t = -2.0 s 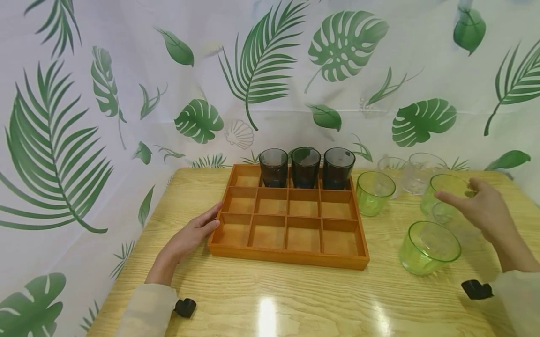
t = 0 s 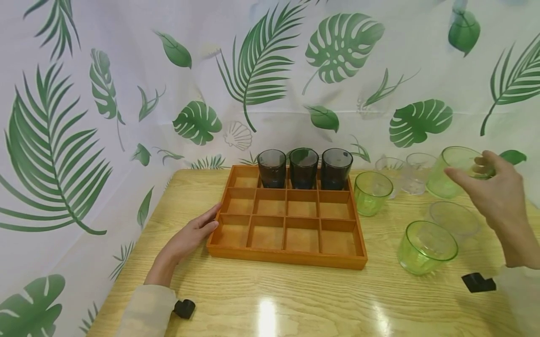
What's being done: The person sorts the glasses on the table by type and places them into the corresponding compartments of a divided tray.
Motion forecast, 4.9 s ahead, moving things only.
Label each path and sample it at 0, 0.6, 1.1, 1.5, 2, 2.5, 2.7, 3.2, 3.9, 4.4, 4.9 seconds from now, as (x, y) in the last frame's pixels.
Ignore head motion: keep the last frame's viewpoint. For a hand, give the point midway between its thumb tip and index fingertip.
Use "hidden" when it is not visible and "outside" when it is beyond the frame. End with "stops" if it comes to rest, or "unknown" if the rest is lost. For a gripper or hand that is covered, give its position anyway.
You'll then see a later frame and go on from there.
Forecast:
green glass: (453, 172) (430, 174) (404, 178) (377, 181) (346, 186) (318, 185) (307, 185) (283, 187) (271, 192) (270, 196) (268, 197)
right hand: (456, 162) (433, 163) (405, 168) (378, 171) (350, 173) (323, 173) (313, 174) (291, 176) (281, 180) (278, 189) (284, 188)

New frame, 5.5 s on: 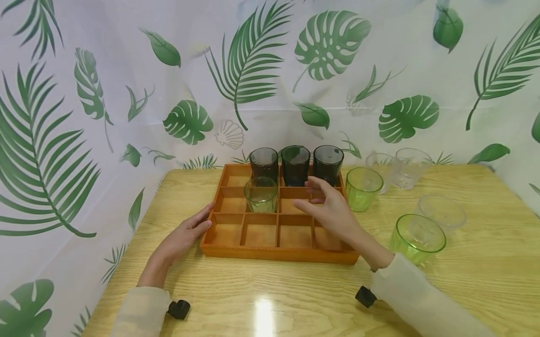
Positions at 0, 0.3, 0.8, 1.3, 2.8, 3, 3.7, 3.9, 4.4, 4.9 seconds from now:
green glass: (417, 240) (417, 240) (417, 240) (417, 240) (417, 240) (415, 240) (408, 234) (407, 232) (400, 226) (385, 219)
right hand: (307, 188) (326, 189) (365, 190) (399, 191) (409, 215) (407, 223) (403, 221) (400, 218) (392, 213) (379, 207)

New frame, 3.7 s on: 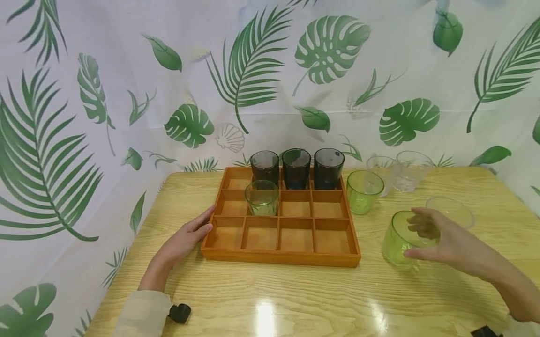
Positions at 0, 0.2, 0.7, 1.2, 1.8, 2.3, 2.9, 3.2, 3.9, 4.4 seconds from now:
green glass: (409, 239) (408, 236) (401, 230) (386, 223) (364, 216) (344, 209) (316, 196) (307, 192) (298, 193) (296, 197)
right hand: (404, 224) (402, 221) (393, 216) (380, 210) (359, 203) (342, 197) (317, 187) (309, 182) (301, 183) (301, 191)

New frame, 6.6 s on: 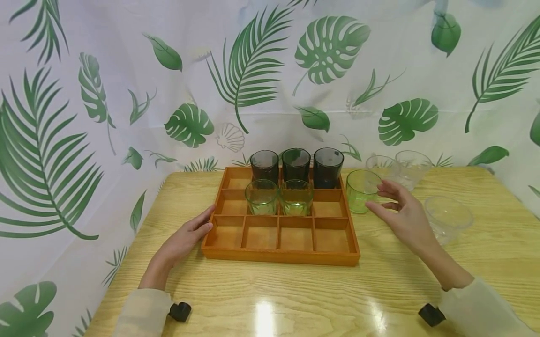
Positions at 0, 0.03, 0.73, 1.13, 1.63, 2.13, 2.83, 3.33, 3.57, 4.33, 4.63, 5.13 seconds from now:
green glass: (363, 191) (363, 191) (363, 191) (363, 191) (363, 191) (364, 191) (380, 197) (383, 196) (379, 194) (359, 188) (346, 188) (335, 190)
right hand: (373, 189) (374, 190) (377, 188) (370, 185) (365, 183) (365, 182) (382, 187) (386, 186) (383, 183) (362, 176) (350, 176) (338, 177)

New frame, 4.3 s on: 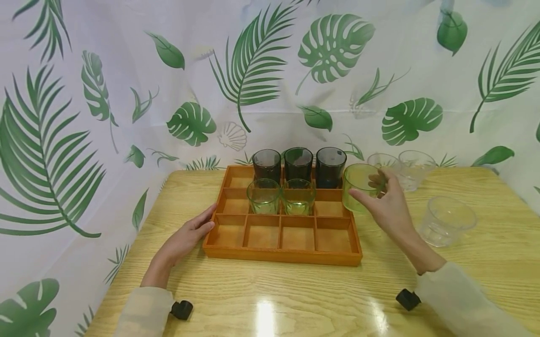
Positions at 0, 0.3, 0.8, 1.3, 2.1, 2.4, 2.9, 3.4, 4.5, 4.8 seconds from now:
green glass: (362, 188) (349, 187) (338, 190) (337, 194) (333, 198) stops
right hand: (365, 176) (353, 175) (340, 177) (339, 183) (339, 194) (346, 191) (380, 185) (417, 181) (455, 198) (451, 205)

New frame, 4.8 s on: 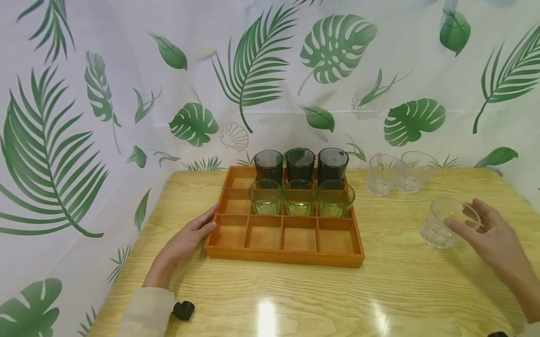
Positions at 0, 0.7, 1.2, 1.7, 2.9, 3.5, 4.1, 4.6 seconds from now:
clear glass: (449, 223) (449, 222) (457, 217) (439, 217) (384, 215) (354, 217) (325, 219) (298, 217)
right hand: (454, 206) (447, 208) (453, 202) (435, 202) (381, 199) (352, 202) (326, 206) (302, 204)

